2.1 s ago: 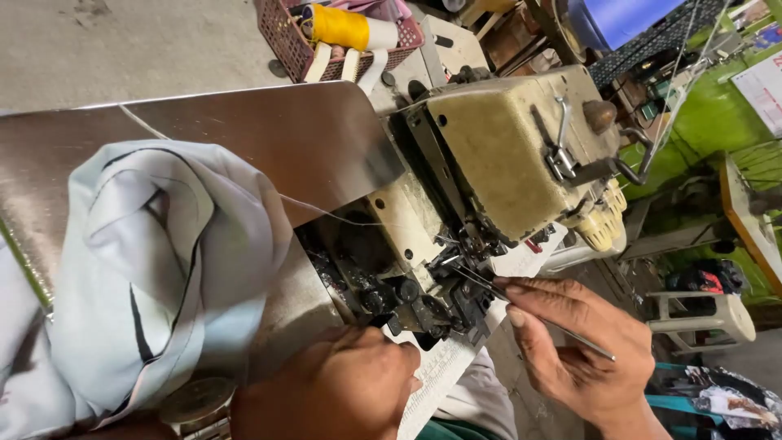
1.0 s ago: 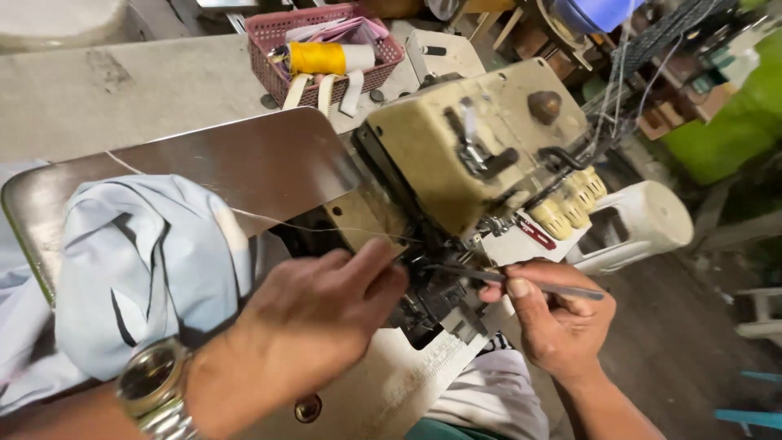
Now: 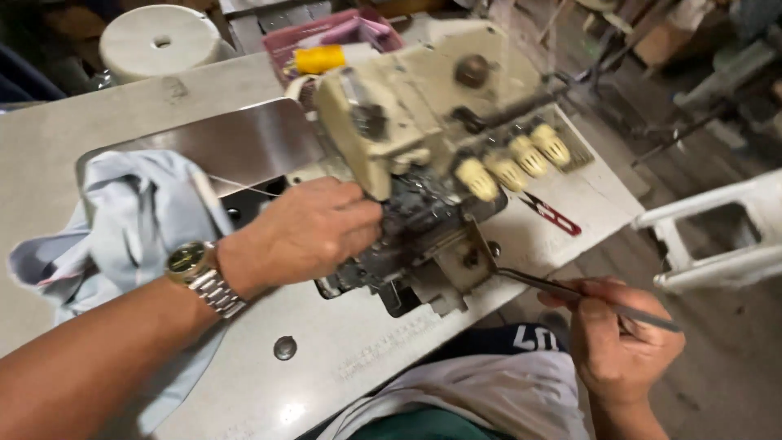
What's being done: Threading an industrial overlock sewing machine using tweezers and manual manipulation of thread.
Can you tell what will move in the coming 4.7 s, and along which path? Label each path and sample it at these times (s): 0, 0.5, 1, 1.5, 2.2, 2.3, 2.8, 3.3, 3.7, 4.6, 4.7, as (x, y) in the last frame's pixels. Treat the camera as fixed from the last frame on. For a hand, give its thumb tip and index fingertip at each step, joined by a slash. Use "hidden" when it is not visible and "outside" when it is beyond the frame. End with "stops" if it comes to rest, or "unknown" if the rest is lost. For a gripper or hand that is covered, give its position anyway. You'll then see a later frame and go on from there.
metal tweezers: (586, 299) (622, 313) (602, 297) (610, 336) (328, 346) (325, 360) (313, 401) (311, 396) (326, 429) hidden hidden
white sewing thread: (238, 186) (250, 190) (235, 163) (230, 163) (256, 158) (267, 156) (306, 180) (291, 151) (279, 156) (226, 180) (187, 208)
left hand: (378, 229)/(368, 232) (355, 217)/(342, 232) (326, 242)/(328, 261) (254, 222)/(272, 245) (313, 228)/(318, 218) (358, 223)/(343, 198) (299, 205)/(290, 217) (262, 138)/(263, 112) (267, 355)/(345, 344) (201, 134)/(175, 149) (135, 190)/(126, 210)
right hand: (590, 296)/(580, 293) (631, 308)/(624, 302) (626, 298)/(615, 291) (624, 343)/(595, 316) (335, 340)/(325, 342) (334, 351)/(324, 354) (319, 392)/(330, 396) (325, 395)/(312, 396) (330, 428)/(317, 439) unknown

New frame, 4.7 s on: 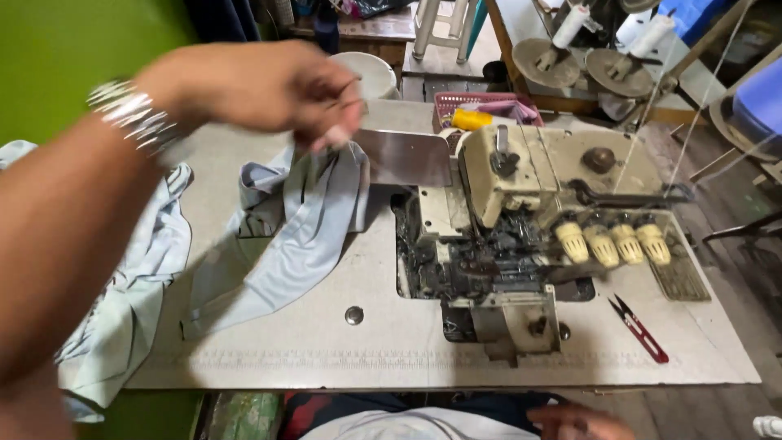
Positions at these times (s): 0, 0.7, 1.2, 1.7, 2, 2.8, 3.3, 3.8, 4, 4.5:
metal tweezers: hidden (341, 344) (314, 318) (303, 346) (305, 346) (321, 331) (334, 326) (313, 327) (321, 326) (333, 332)
white sewing thread: (379, 153) (281, 294) (240, 318) (240, 343) (234, 348) (247, 325) (262, 327) (259, 330) (260, 332) (255, 336)
left hand: (350, 137)/(340, 145) (233, 296)/(236, 272) (245, 287)/(242, 271) (252, 325)/(259, 323) (241, 334)/(251, 329) (237, 320)/(233, 334) (261, 331)/(259, 337) (252, 328)/(253, 339) (248, 331)/(247, 345) (255, 336)/(259, 344)
right hand: (556, 419)/(531, 417) (298, 353)/(290, 329) (260, 328)/(263, 319) (248, 346)/(253, 344) (251, 345)/(256, 343) (277, 315)/(277, 316) (289, 308)/(292, 315) (287, 325)/(283, 329) (294, 326)/(287, 325) (275, 327)/(277, 316)

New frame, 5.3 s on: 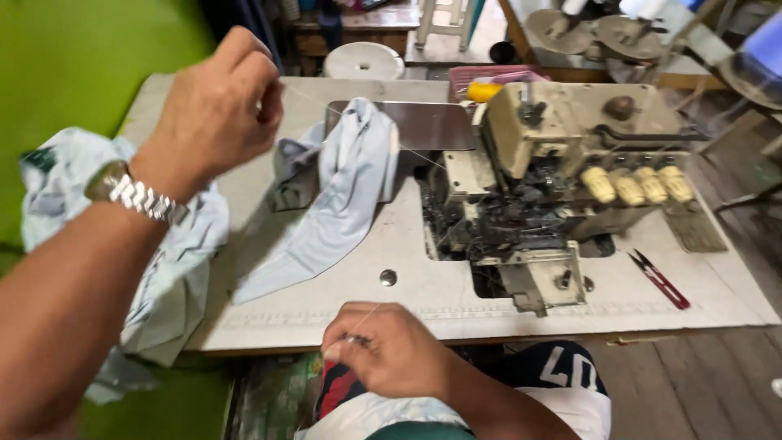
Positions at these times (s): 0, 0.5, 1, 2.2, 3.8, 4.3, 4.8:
metal tweezers: (358, 341) (321, 297) (356, 306) (407, 252) (403, 267) hidden hidden
white sewing thread: (360, 127) (373, 253) (437, 240) (429, 159) (398, 159) (343, 156) (303, 180)
left hand: (273, 82)/(264, 86) (381, 206)/(428, 222) (428, 227)/(448, 246) (390, 154)/(407, 149) (342, 143)/(364, 139) (265, 121)/(279, 116) (181, 166)/(198, 161)
right hand: (329, 348)/(326, 355) (297, 320)/(288, 324) (318, 341)/(312, 335) (356, 276)/(353, 275) (351, 285)/(347, 289) unknown

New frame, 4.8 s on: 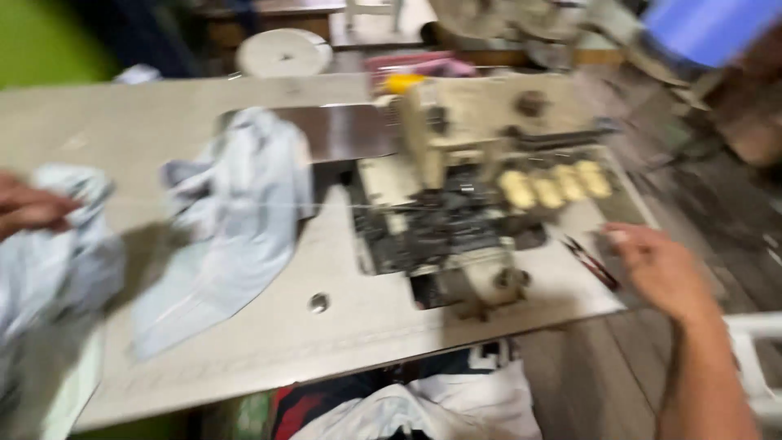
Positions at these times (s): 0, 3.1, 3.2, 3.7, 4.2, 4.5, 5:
red thread snips: (591, 264) (304, 212) (331, 297) (630, 242) (602, 225) (617, 232) (617, 232)
white sewing thread: (220, 208) hidden hidden hidden (411, 286) (459, 301) (377, 322)
right hand: (615, 241)/(601, 237) (304, 253)/(309, 217) (326, 322)/(322, 280) (619, 253)/(624, 230) (594, 234)/(597, 214) (476, 327)/(440, 289) (421, 319)/(403, 330)

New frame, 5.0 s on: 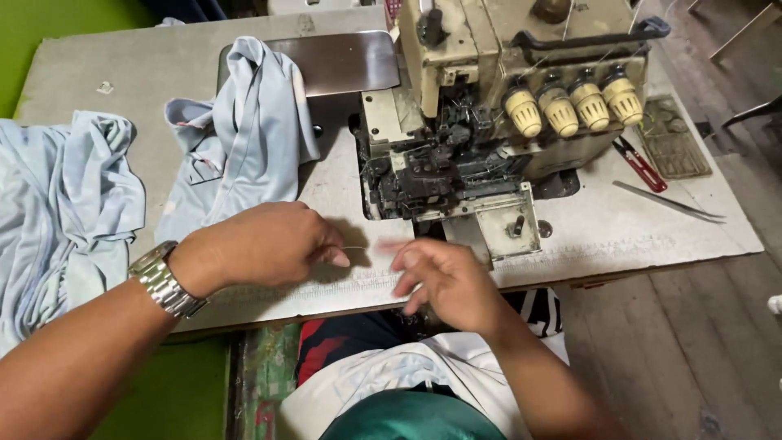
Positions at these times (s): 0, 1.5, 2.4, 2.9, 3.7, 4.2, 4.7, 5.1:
white sewing thread: (359, 248) (460, 180) (453, 189) (449, 159) (426, 192) (427, 198) (459, 192) (430, 196)
left hand: (341, 265)/(324, 274) (418, 159)/(420, 183) (438, 141)/(444, 157) (430, 174)/(427, 192) (421, 183)/(416, 194) (425, 190)/(424, 200) (418, 186)/(416, 196) (424, 187)/(420, 201)
right hand: (407, 249)/(389, 259) (508, 191)/(501, 209) (461, 224)/(454, 239) (479, 225)/(461, 230) (437, 202)/(434, 202) (429, 201)/(439, 187) (530, 199)/(551, 199) (463, 250)/(473, 230)

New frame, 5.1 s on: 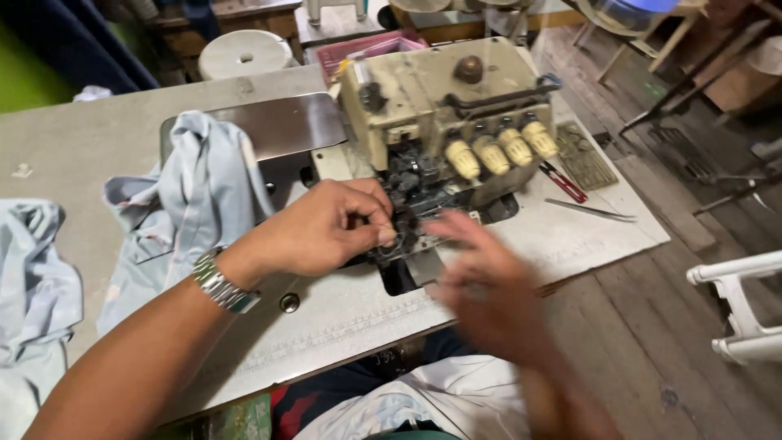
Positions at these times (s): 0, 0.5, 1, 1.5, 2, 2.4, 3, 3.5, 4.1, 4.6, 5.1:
red thread snips: (563, 183) (563, 183) (563, 183) (563, 183) (563, 183) (563, 183) (569, 172) (513, 265) (292, 362) (292, 419) outside
white sewing thread: (397, 242) (401, 245) (411, 254) (390, 268) (404, 347) (378, 359) (257, 371) (252, 403) (271, 420) outside (206, 437)
left hand: (391, 234)/(388, 248) (383, 233)/(381, 244) (384, 236)/(387, 240) (320, 235)/(332, 235) (348, 325)/(361, 329) (336, 370)/(350, 375) (224, 364)/(250, 363) (212, 390)/(246, 381) (237, 418)/(265, 405) outside outside/(200, 360)
right hand: (436, 288)/(441, 267) (418, 263)/(411, 259) (437, 271)/(438, 288) (489, 323)/(485, 332) (451, 354)/(454, 366) (510, 283)/(502, 274) (560, 177)/(565, 172) (532, 267)/(532, 229) (317, 347)/(332, 320) (320, 375)/(316, 381) outside

